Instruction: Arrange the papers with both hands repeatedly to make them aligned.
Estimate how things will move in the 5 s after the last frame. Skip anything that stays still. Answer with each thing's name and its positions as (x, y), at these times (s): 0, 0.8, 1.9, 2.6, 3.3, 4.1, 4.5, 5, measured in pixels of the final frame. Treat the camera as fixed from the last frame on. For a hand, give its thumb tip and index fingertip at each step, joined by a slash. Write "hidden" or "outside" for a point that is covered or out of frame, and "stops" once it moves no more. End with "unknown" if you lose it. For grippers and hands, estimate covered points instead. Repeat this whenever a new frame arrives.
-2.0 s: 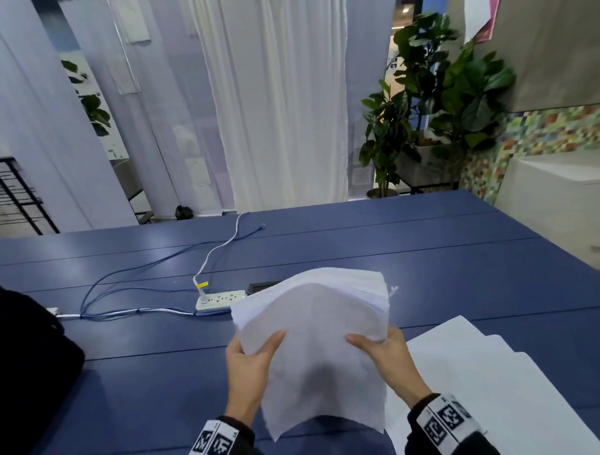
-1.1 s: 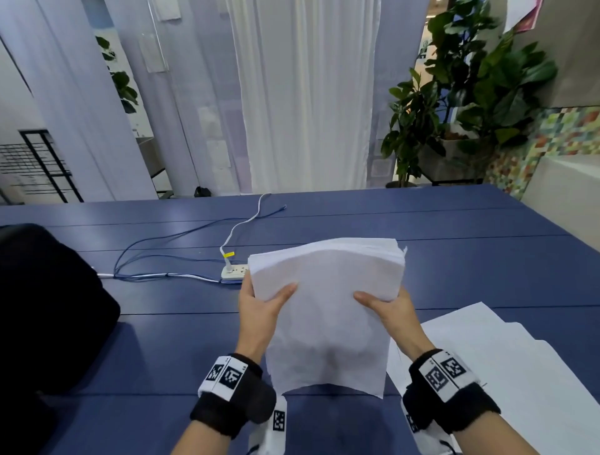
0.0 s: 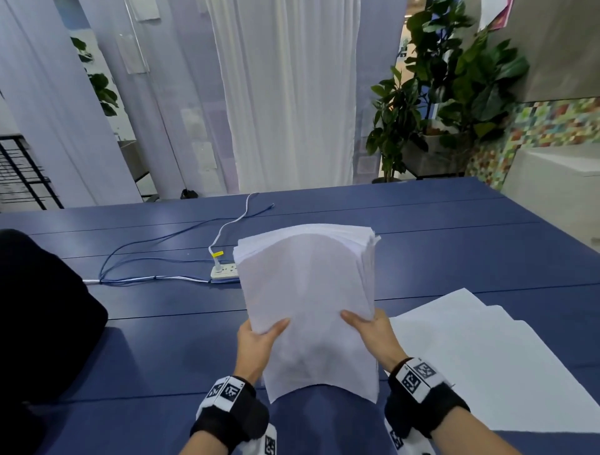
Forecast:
stack of white papers: (311, 310) (492, 384) (406, 309) (290, 332) (318, 359) (308, 288) (303, 308) (301, 324)
left hand: (287, 322)/(281, 311) (441, 335)/(425, 312) (377, 313)/(376, 304) (249, 281)/(245, 275) (261, 356)/(277, 365) (245, 309)/(237, 295) (240, 313)/(227, 300) (244, 319)/(240, 310)
right hand: (340, 312)/(340, 309) (535, 424)/(579, 453) (430, 310)/(438, 315) (322, 298)/(322, 282) (352, 372)/(350, 365) (365, 306)/(371, 295) (360, 304)/(362, 290) (317, 300)/(307, 289)

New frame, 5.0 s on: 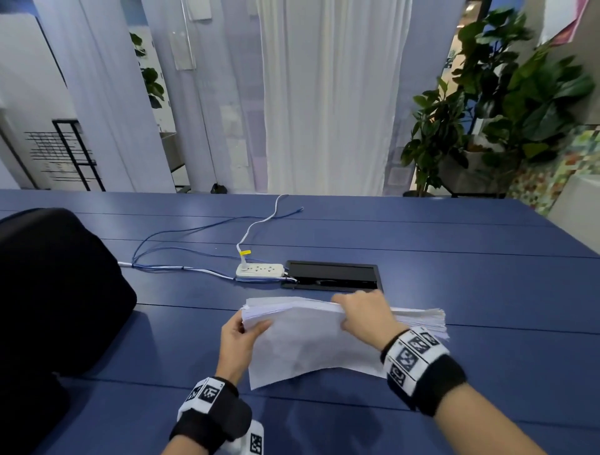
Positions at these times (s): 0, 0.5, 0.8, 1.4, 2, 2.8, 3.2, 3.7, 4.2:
stack of white papers: (328, 338) (302, 285) (333, 322) (340, 328) (349, 324) (355, 293) (351, 322) (353, 323) (354, 318)
left hand: (269, 324)/(267, 315) (255, 278)/(229, 264) (294, 292)/(268, 269) (306, 296)/(272, 258) (316, 317)/(290, 280) (315, 268)/(261, 222) (322, 304)/(299, 274) (312, 295)/(308, 287) (321, 293)/(299, 268)
right hand: (347, 315)/(337, 302) (340, 288)/(340, 277) (366, 299)/(373, 284) (367, 300)/(373, 285) (379, 323)/(383, 317) (391, 277)/(400, 266) (385, 282)/(404, 250) (273, 297)/(277, 244) (386, 305)/(388, 294)

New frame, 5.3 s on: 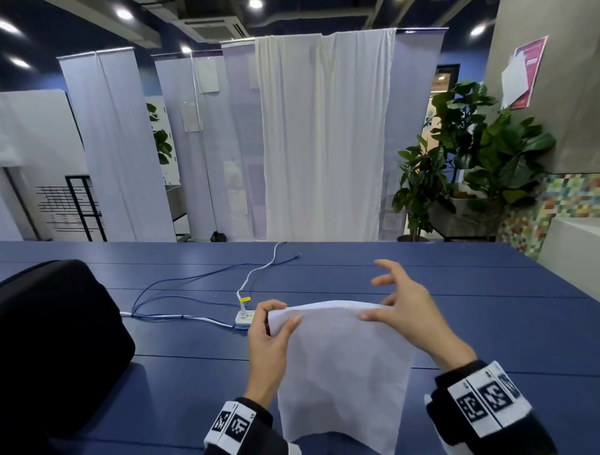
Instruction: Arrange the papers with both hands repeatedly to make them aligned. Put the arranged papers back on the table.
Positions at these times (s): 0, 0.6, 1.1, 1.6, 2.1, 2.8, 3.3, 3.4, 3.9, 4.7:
stack of white papers: (342, 371) (342, 355) (350, 334) (330, 381) (329, 389) (348, 369) (349, 373) (349, 376) (347, 350) (341, 397)
left hand: (299, 315)/(287, 310) (268, 398)/(262, 390) (276, 332)/(268, 329) (273, 374)/(272, 365) (275, 392)/(267, 384) (304, 342)/(290, 324) (299, 324)/(290, 317) (309, 336)/(298, 319) (301, 333)/(297, 320) (295, 444)/(287, 430)
right hand: (356, 311)/(369, 263) (369, 304)/(371, 303) (418, 335)/(427, 323) (398, 361)/(397, 343) (316, 361)/(314, 355) (387, 344)/(382, 321) (386, 335)/(385, 335) (387, 347)/(385, 346) (382, 332)/(382, 324) (378, 448)/(387, 448)

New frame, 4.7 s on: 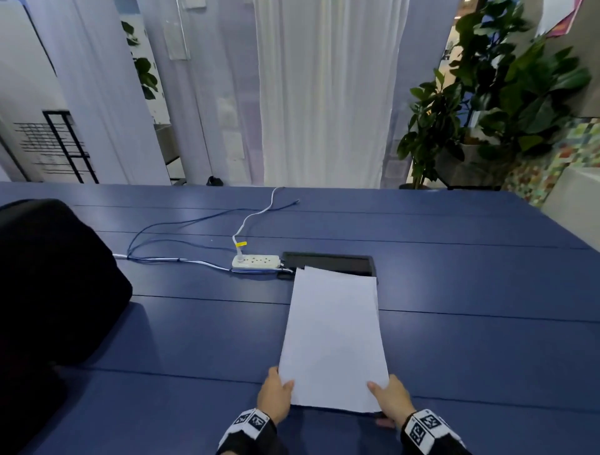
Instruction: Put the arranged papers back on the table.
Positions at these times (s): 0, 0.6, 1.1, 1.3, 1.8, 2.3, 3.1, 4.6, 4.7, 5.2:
stack of white papers: (335, 338) (338, 335) (342, 271) (346, 269) (355, 298) (355, 294) (357, 306) stops
left hand: (289, 377)/(283, 365) (303, 348)/(291, 340) (303, 311)/(295, 289) (308, 298)/(283, 267) (307, 256)/(288, 231) (312, 237)/(313, 233) (326, 279)/(296, 252) (317, 270)/(297, 251) (313, 269)/(297, 250) (318, 274)/(298, 250)
right hand: (368, 381)/(376, 381) (372, 364)/(380, 363) (383, 321)/(385, 309) (379, 309)/(391, 292) (379, 304)/(389, 288) (381, 295)/(389, 281) (394, 289)/(402, 259) (408, 279)/(403, 258) (399, 276)/(404, 259) (390, 285)/(394, 270)

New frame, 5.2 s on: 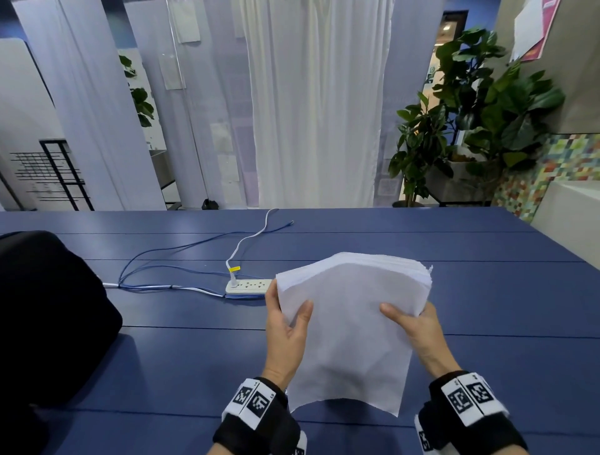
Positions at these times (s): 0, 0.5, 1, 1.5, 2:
stack of white papers: (351, 330) (349, 333) (345, 343) (343, 367) (343, 364)
left hand: (310, 300)/(288, 276) (305, 327)/(292, 312) (301, 363)/(294, 350) (304, 385)/(294, 376) (313, 357)/(294, 333)
right hand: (383, 309)/(387, 293) (369, 337)/(379, 321) (366, 366)/(373, 357) (372, 380)/(384, 372) (367, 358)/(382, 340)

